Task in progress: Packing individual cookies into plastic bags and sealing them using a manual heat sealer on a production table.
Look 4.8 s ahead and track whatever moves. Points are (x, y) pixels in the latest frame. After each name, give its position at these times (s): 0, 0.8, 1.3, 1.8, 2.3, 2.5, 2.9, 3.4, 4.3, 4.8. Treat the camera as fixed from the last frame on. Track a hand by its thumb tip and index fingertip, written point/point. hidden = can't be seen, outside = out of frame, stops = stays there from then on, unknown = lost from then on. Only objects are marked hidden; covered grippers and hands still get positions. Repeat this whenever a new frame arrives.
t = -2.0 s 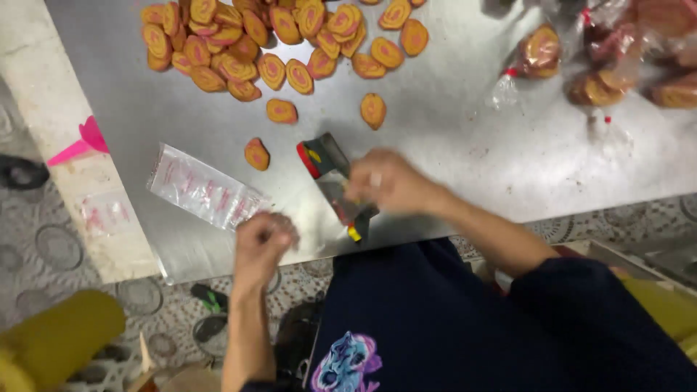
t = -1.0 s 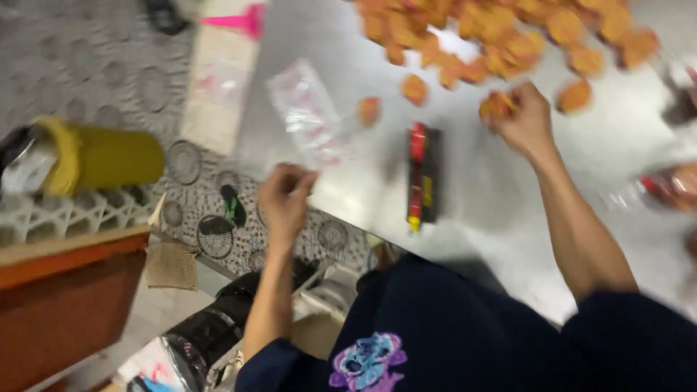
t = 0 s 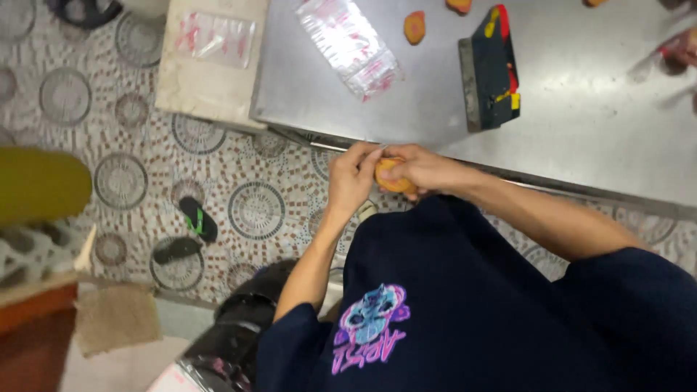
clear plastic cookie bag: (383, 169) (428, 35) (414, 12) (421, 62) (406, 137) (471, 171) (547, 207) (480, 180) (503, 102) outside
stack of swirl cookies: (392, 174) (414, 57) outside (420, 54) (407, 150) (475, 183) (572, 211) (490, 176) (638, 44) outside
left hand: (379, 150)/(384, 149) (417, 31)/(419, 34) outside/(406, 5) (425, 56)/(419, 67) (441, 117)/(434, 57) (509, 153)/(518, 137) (619, 190)/(612, 202) (535, 142)/(528, 170) (511, 94)/(509, 106) (672, 3)/outside
right hand: (382, 175)/(373, 159) (441, 19)/(443, 15) unknown

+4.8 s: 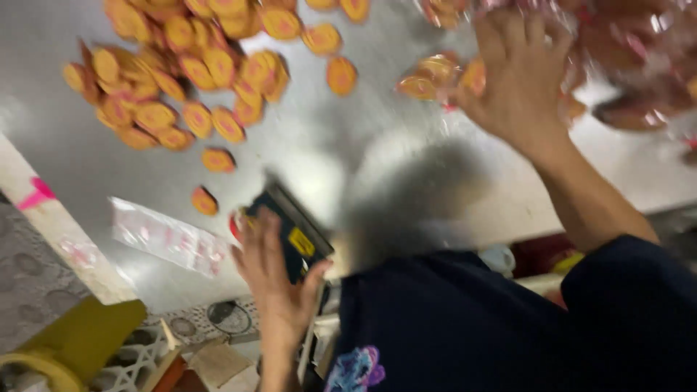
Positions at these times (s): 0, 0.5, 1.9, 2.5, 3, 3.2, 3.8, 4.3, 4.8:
clear plastic cookie bag: (432, 78) (434, 27) stops
stack of swirl cookies: (430, 78) (433, 27) stops
clear bag filled with cookies: hidden outside (272, 356) (253, 341) (263, 317) (271, 356) (362, 157) hidden hidden
left hand: (330, 264)/(273, 217) (280, 252)/(272, 229) (265, 368)/(260, 362) (239, 343)/(238, 347) (262, 321)/(258, 325) (253, 335)/(259, 337) (213, 265)/(177, 253) (197, 269)/(196, 269) (182, 301)/(181, 295)
right hand: (437, 90)/(476, 15) outside (279, 342)/(287, 353) (261, 333)/(273, 333) (273, 323)/(251, 293) (257, 335)/(252, 323) (424, 152)/(410, 140) (189, 283)/(192, 275) (187, 256)/(195, 244)

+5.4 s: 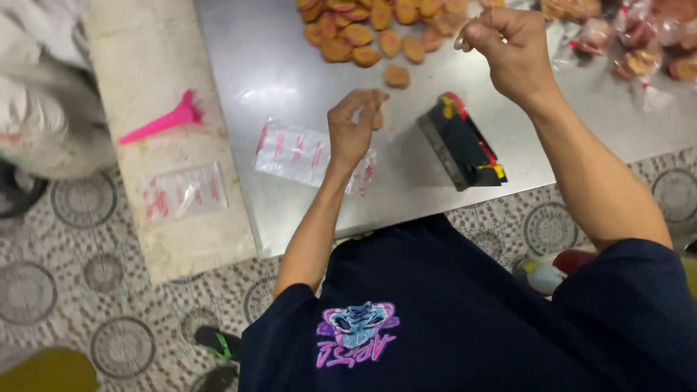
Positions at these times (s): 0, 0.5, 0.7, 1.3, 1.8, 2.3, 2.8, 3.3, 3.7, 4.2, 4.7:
clear plastic cookie bag: (419, 71) (452, 72) (442, 96) (354, 124) (351, 154) (357, 147) (360, 174) (359, 213) (364, 191) (344, 157) (351, 168)
stack of swirl cookies: hidden hidden hidden (478, 11) (472, 13) (484, 56) (386, 178) (379, 219) (374, 192) (339, 163) (369, 173)
left hand: (369, 110)/(379, 114) (441, 76)/(432, 83) (447, 96)/(430, 94) (370, 111)/(363, 116) (356, 134)/(349, 148) (354, 135)/(353, 147) (359, 157)/(367, 167) (355, 210)/(360, 213) (365, 191)/(367, 190) (362, 157)/(365, 156) (385, 188)/(387, 185)
right hand: (463, 30)/(461, 46) (497, 45)/(518, 22) (483, 49)/(477, 57) outside (481, 2)/outside (487, 46)/(497, 36) (395, 203)/(380, 165) (370, 245)/(370, 217) (362, 206)/(366, 188) (350, 164)/(338, 160) (373, 186)/(382, 161)

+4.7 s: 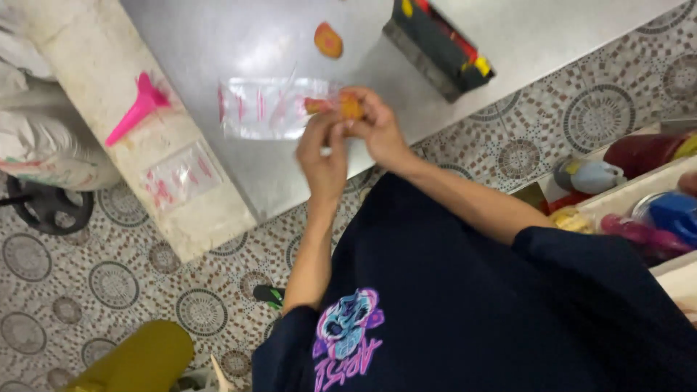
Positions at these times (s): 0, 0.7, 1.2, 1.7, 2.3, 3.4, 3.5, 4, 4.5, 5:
clear plastic cookie bag: (310, 106) (352, 152) (488, 99) (507, 91) (477, 71) outside stops
stack of swirl cookies: (335, 107) (356, 164) (489, 112) hidden hidden outside stops
clear bag filled with cookies: hidden hidden hidden hidden hidden outside outside outside (553, 80) (590, 32)
left hand: (336, 120)/(339, 116) (373, 191)/(338, 130) (572, 55)/(562, 83) (545, 75)/(532, 82) (489, 61)/(480, 63) outside outside outside (544, 51)/outside (500, 33)/(500, 32)
right hand: (341, 120)/(343, 88) (337, 162)/(383, 151) outside (548, 61)/(550, 63) (494, 53)/(509, 52) outside outside outside outside outside

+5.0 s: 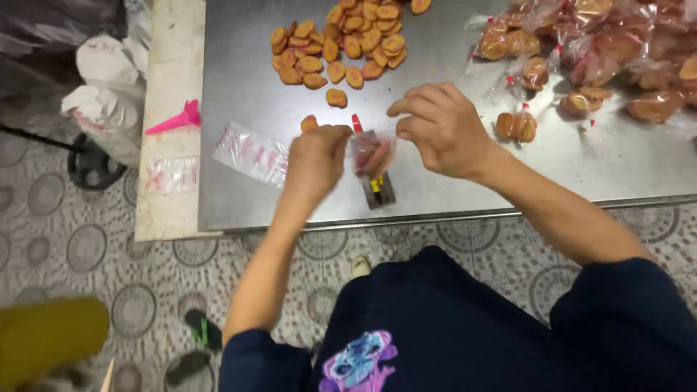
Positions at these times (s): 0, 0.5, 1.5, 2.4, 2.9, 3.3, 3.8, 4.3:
clear bag filled with cookies: (372, 154) (356, 182) (330, 175) (347, 152) (507, 86) hidden hidden hidden
clear plastic cookie bag: hidden hidden hidden hidden (252, 142) (238, 141) (258, 112) (319, 92)
left hand: (337, 138)/(343, 139) (372, 197)/(368, 135) (352, 160)/(353, 171) (347, 147)/(349, 150) (276, 167)/(270, 163) (265, 162)/(265, 166) (265, 123)/(263, 117) (319, 88)/(305, 89)
right hand: (404, 129)/(402, 126) (329, 154)/(338, 158) (349, 146)/(333, 132) (352, 165)/(355, 154) (491, 118)/(497, 102) (271, 158)/(273, 151) (251, 91)/(259, 99) (353, 53)/(360, 46)

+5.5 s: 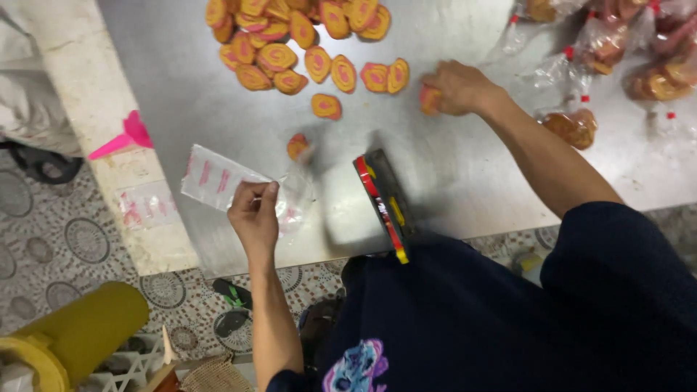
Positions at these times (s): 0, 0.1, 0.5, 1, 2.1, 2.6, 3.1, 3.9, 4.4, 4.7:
clear plastic cookie bag: (292, 196) (285, 206) (257, 227) (257, 273) (260, 225) (285, 295) (323, 361) outside (407, 352) outside
stack of swirl cookies: (431, 99) (437, 104) (467, 117) (269, 284) (260, 224) (296, 302) (328, 373) outside (404, 365) outside
single orange and pink swirl cookie: (326, 106) (326, 106) (326, 106) (326, 106) (287, 129) (300, 285) hidden hidden hidden hidden
left hand: (273, 185)/(275, 192) (259, 197)/(261, 203) (227, 216)/(227, 220) (250, 260)/(254, 264) (233, 228)/(238, 229) (273, 322)/(276, 319) (282, 359)/(286, 358) outside/(494, 389) (414, 304)/(408, 298) (380, 371)/(381, 378)
right hand: (437, 102)/(425, 88) (442, 107)/(432, 98) (462, 123)/(460, 113) (269, 293)/(252, 275) (288, 138)/(297, 125) (293, 293)/(296, 279) (312, 360)/(326, 342) outside (444, 371)/(421, 336) outside/(378, 373)

